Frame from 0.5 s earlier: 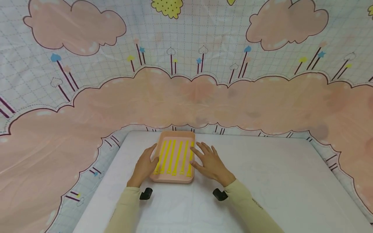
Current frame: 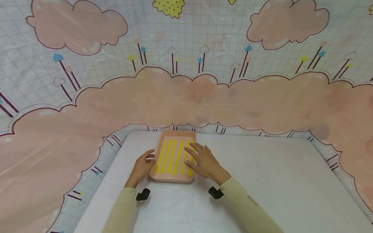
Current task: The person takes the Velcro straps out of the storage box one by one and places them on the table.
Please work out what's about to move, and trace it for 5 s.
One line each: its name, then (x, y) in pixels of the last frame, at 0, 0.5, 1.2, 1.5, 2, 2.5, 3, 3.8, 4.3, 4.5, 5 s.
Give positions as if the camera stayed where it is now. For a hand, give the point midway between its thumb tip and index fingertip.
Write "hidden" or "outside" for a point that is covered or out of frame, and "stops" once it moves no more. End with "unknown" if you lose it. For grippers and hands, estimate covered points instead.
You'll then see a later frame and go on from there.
right hand: (181, 155) (173, 153) (162, 153) (159, 153) (157, 154) (157, 156) stops

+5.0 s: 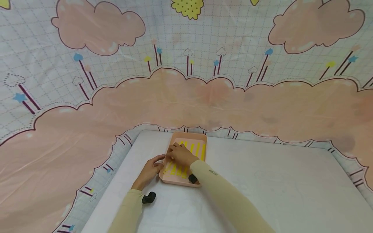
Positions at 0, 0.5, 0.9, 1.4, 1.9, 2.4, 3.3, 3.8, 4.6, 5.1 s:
yellow Velcro strap: (169, 160) (171, 155) (171, 153) (175, 151) (183, 149) (192, 149) (205, 155) (215, 156) (214, 161) (213, 161)
right hand: (167, 160) (168, 155) (169, 153) (172, 151) (177, 149) (186, 143) (202, 150) (212, 150) (211, 154) (210, 155)

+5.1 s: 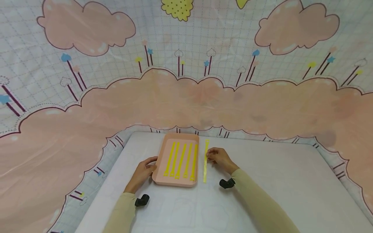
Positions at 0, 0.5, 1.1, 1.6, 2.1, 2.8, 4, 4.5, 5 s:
right hand: (203, 154) (202, 156) (201, 155) (203, 154) (204, 152) (199, 154) (175, 155) (167, 157) (165, 158)

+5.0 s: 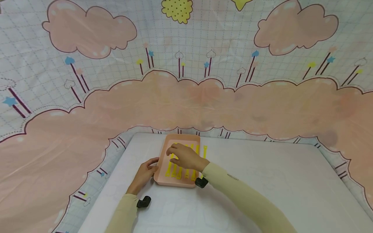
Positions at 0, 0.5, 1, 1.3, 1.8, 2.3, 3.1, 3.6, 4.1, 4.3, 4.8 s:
yellow Velcro strap: (171, 162) (171, 162) (171, 162) (171, 162) (171, 162) (170, 161) (166, 156) (166, 153) (169, 157) (170, 156) (179, 152)
right hand: (165, 159) (166, 153) (166, 158) (166, 159) (166, 161) (163, 160) (161, 155) (163, 153) (166, 157) (166, 156) (175, 152)

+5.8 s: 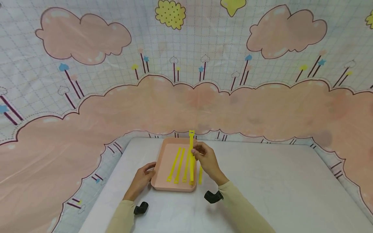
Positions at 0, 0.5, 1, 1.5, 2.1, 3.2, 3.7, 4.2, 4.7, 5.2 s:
yellow Velcro strap: (192, 155) (200, 153) (203, 155) (204, 158) (207, 158) (206, 162) (205, 164) stops
right hand: (188, 149) (198, 148) (206, 151) (205, 155) (205, 157) (205, 161) (206, 160) (207, 158) (206, 154) (204, 152)

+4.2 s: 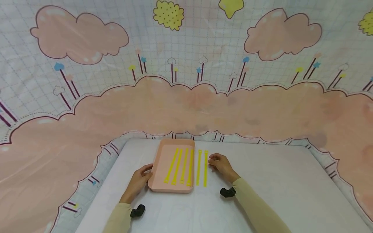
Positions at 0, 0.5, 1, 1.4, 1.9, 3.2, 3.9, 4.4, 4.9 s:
right hand: (205, 159) (203, 155) (202, 153) (199, 154) (192, 156) (172, 161) (166, 161) stops

